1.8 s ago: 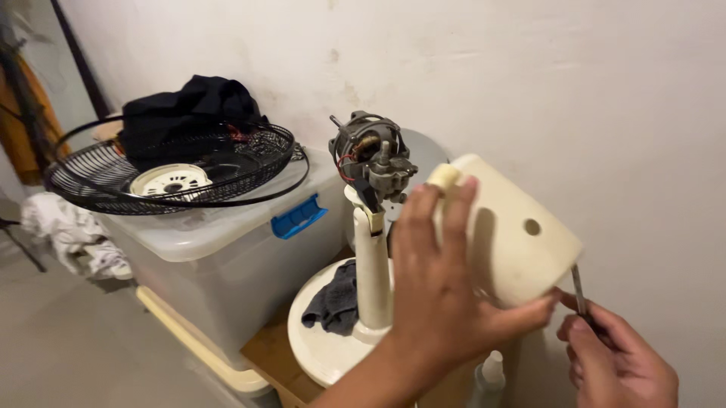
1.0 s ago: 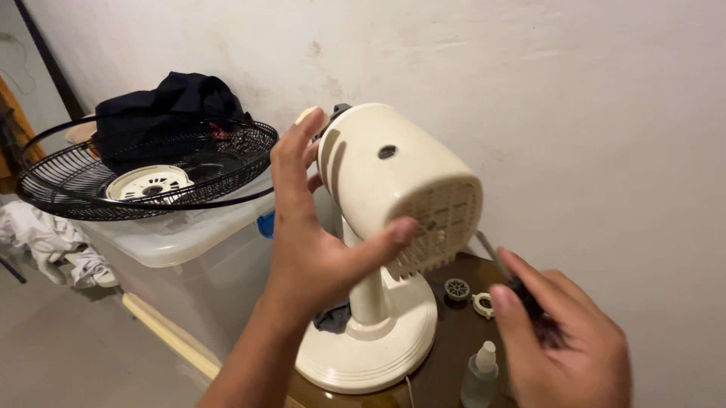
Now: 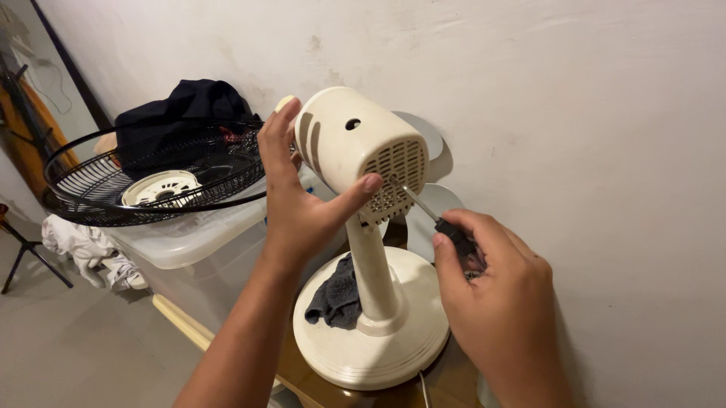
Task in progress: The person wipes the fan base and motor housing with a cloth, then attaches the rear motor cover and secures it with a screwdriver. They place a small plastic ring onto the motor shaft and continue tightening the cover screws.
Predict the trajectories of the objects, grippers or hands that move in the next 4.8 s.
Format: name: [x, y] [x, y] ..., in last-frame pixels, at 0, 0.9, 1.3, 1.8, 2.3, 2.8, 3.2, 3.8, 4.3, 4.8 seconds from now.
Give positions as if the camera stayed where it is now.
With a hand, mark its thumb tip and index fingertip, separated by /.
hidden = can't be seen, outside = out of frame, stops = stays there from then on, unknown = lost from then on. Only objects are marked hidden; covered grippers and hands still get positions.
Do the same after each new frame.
black-handled screwdriver: [450, 232] [454, 233] [449, 224] [441, 206] [437, 204] [440, 199] [443, 203] [446, 204] [435, 205] [432, 205]
small cream knob: [286, 104] [283, 106] [286, 109] [286, 111] [299, 108] [293, 112] [292, 104] [295, 107] [299, 112] [301, 117]
left hand: [378, 180]/[294, 100] [377, 182]/[294, 104] [381, 183]/[294, 105] [380, 186]/[293, 105] [378, 183]/[319, 105] [387, 184]/[331, 115] [386, 179]/[334, 114] [382, 181]/[334, 119] stops
right hand: [440, 237]/[451, 217] [443, 235]/[449, 214] [444, 231]/[447, 209] [444, 229]/[450, 194] [442, 224]/[452, 214] [446, 218]/[451, 201] [449, 222]/[453, 199] [448, 219]/[458, 209] [440, 221]/[448, 205] [433, 224]/[455, 236]

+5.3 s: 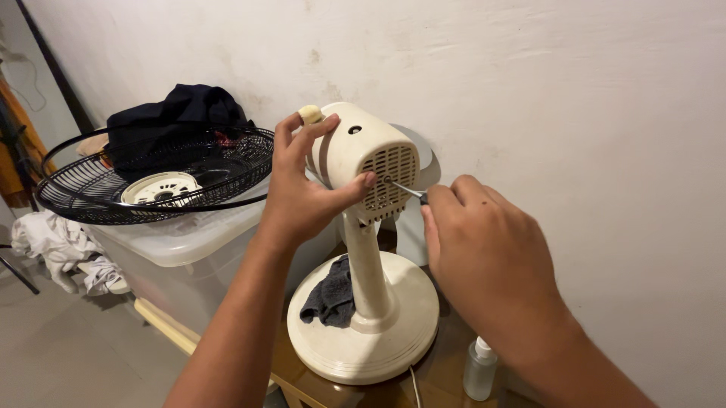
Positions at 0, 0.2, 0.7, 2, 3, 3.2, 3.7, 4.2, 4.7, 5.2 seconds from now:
left hand: [371, 181]/[336, 122] [372, 181]/[336, 121] [370, 181]/[335, 120] [371, 179]/[337, 119] [368, 178]/[333, 120] [368, 177]/[332, 120] [371, 177]/[332, 118] [372, 179]/[334, 120] [373, 179]/[333, 121] [362, 168]/[334, 127]
right hand: [426, 214]/[442, 218] [424, 217]/[439, 206] [424, 224]/[442, 206] [432, 224]/[450, 215] [432, 216]/[457, 228] [430, 222]/[446, 207] [430, 218]/[448, 198] [433, 216]/[452, 208] [432, 210]/[459, 214] [434, 211]/[453, 204]

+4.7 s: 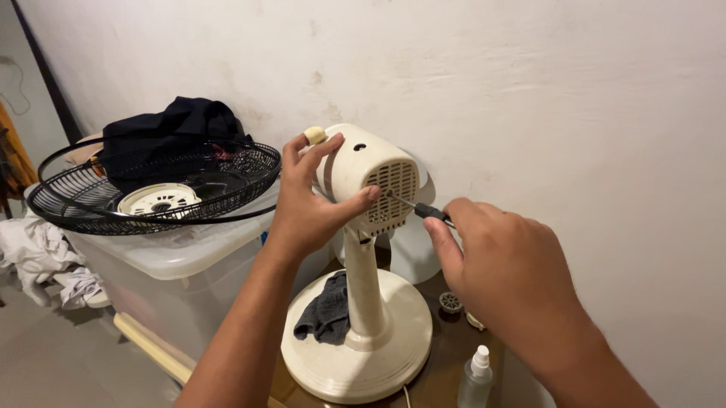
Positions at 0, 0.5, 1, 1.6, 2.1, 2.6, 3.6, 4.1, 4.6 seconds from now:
cream rear motor cover: [366, 176] [368, 181] [370, 176] [369, 180] [371, 178] [360, 149] [370, 158] [370, 149] [373, 162]
black-handled screwdriver: [427, 212] [432, 215] [439, 215] [429, 215] [433, 216] [429, 222] [428, 208] [431, 229] [428, 238]
small cream knob: [314, 135] [311, 140] [314, 136] [317, 140] [320, 141] [305, 110] hidden hidden hidden
left hand: [376, 197]/[340, 140] [367, 186]/[340, 146] [379, 200]/[342, 143] [377, 203]/[343, 146] [380, 204]/[345, 147] [352, 163]/[325, 118] [374, 124]/[344, 133] [374, 117]/[347, 129] [378, 115]/[351, 142]
right hand: [433, 227]/[458, 232] [434, 228]/[452, 222] [443, 236]/[457, 210] [433, 227]/[460, 237] [441, 234]/[456, 235] [430, 235]/[440, 214] [426, 211]/[442, 218] [431, 229]/[431, 262] [431, 240]/[446, 263]

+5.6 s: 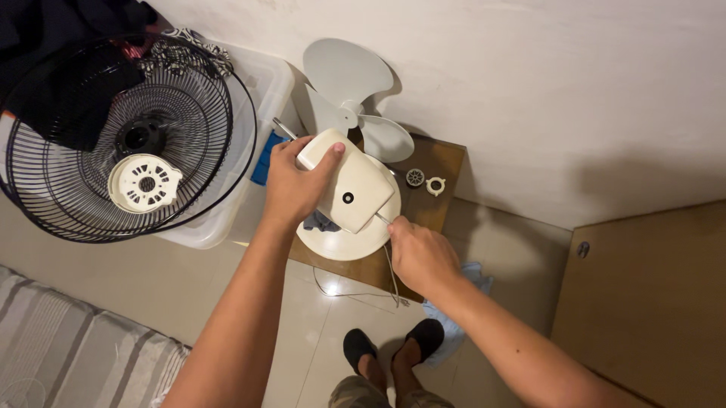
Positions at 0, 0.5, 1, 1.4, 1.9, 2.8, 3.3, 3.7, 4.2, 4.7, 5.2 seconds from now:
cream rear motor cover: [347, 181] [348, 183] [348, 181] [351, 179] [343, 178] [344, 178] [343, 178] [344, 180] [336, 176] [336, 176] [329, 166]
black-handled screwdriver: [387, 222] [387, 224] [386, 222] [404, 238] [387, 223] [384, 221] [380, 218] [381, 219] [409, 227] [429, 224] [351, 218]
small cream knob: hidden hidden hidden hidden hidden hidden hidden hidden [224, 137] [228, 205] hidden
cream fan stand with motor: [348, 232] [348, 232] [348, 232] [348, 232] [348, 232] [348, 232] [348, 232] [348, 232] [348, 232] [348, 232] [293, 202]
left hand: [341, 149]/[312, 142] [343, 149]/[314, 140] [344, 150]/[315, 140] [334, 142]/[303, 129] [334, 146]/[300, 129] [337, 146]/[305, 133] [336, 147]/[305, 135] [335, 147]/[304, 135] [279, 139]/[243, 125] [223, 207]/[227, 195] [266, 147]/[269, 137]
right hand: [392, 229]/[397, 231] [388, 227]/[391, 235] [386, 226]/[391, 237] [406, 249]/[398, 226] [398, 245]/[392, 222] [385, 232]/[390, 234] [383, 225]/[391, 233] [383, 223]/[391, 235] [412, 235]/[417, 244] [416, 226]/[413, 233] [359, 172]/[351, 201]

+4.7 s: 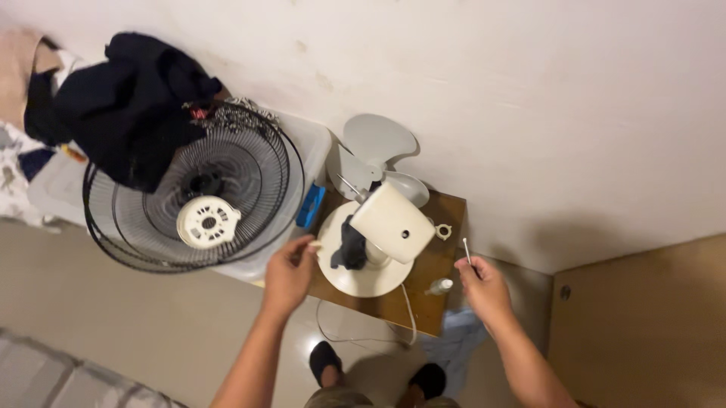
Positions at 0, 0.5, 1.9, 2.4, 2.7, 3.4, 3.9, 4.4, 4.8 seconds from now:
cream rear motor cover: [394, 222] [388, 215] [388, 215] [388, 215] [388, 215] [388, 215] [399, 216] [398, 225] [375, 210]
black-handled screwdriver: [470, 260] [411, 255] [420, 252] [388, 264] [353, 272] [390, 321] hidden hidden hidden
small cream knob: [314, 245] hidden [160, 215] [209, 198] [275, 226] [358, 216] hidden hidden hidden
cream fan stand with motor: [366, 256] [360, 247] [278, 220] [278, 220] [278, 220] [351, 229] [358, 227] [356, 243] [355, 248]
round slotted cream plastic plate: [208, 222] [208, 222] [211, 224] [258, 215] [322, 258] [399, 286] [408, 284] [435, 280] [433, 270]
left hand: [313, 246]/[311, 237] [340, 200]/[337, 192] [181, 225]/[178, 218] [219, 210]/[215, 206] [283, 241]/[281, 237] [363, 260]/[365, 220] [375, 250]/[378, 221] [372, 265]/[364, 243] [374, 253]/[356, 244]
right hand: [461, 261]/[456, 267] [418, 219]/[409, 241] [410, 247]/[405, 252] [373, 255]/[374, 257] [332, 264]/[336, 261] [405, 287]/[400, 294] [412, 279]/[411, 284] [436, 274]/[433, 279] [437, 272]/[434, 275]

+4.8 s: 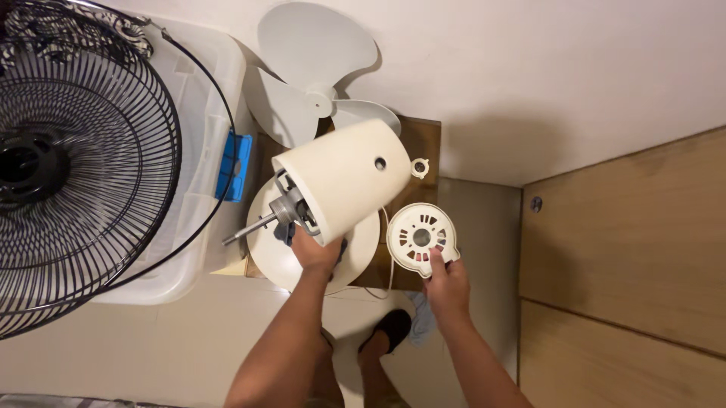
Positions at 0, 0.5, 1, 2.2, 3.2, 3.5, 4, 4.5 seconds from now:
cream rear motor cover: [344, 178] [340, 164] [351, 151] [337, 153] stops
black-handled screwdriver: hidden hidden hidden outside [395, 287] [400, 263] [399, 248] [392, 250]
cream fan stand with motor: [318, 230] [320, 232] [333, 230] [308, 278] stops
round slotted cream plastic plate: [422, 238] [420, 240] [421, 239] [373, 347] [316, 273] [325, 246] [330, 218] [328, 216]
left hand: [343, 226]/[316, 216] [350, 224]/[341, 206] [358, 219]/[340, 226] [352, 365]/[354, 300] [270, 288]/[281, 246] [285, 253]/[284, 208] [293, 209]/[287, 172] [290, 213]/[286, 173]
right hand: [434, 249]/[427, 251] [433, 251]/[428, 252] [435, 250]/[427, 253] [392, 332]/[377, 355] [367, 288]/[376, 265] [371, 259]/[385, 241] [370, 235]/[386, 218] [368, 238]/[385, 220]

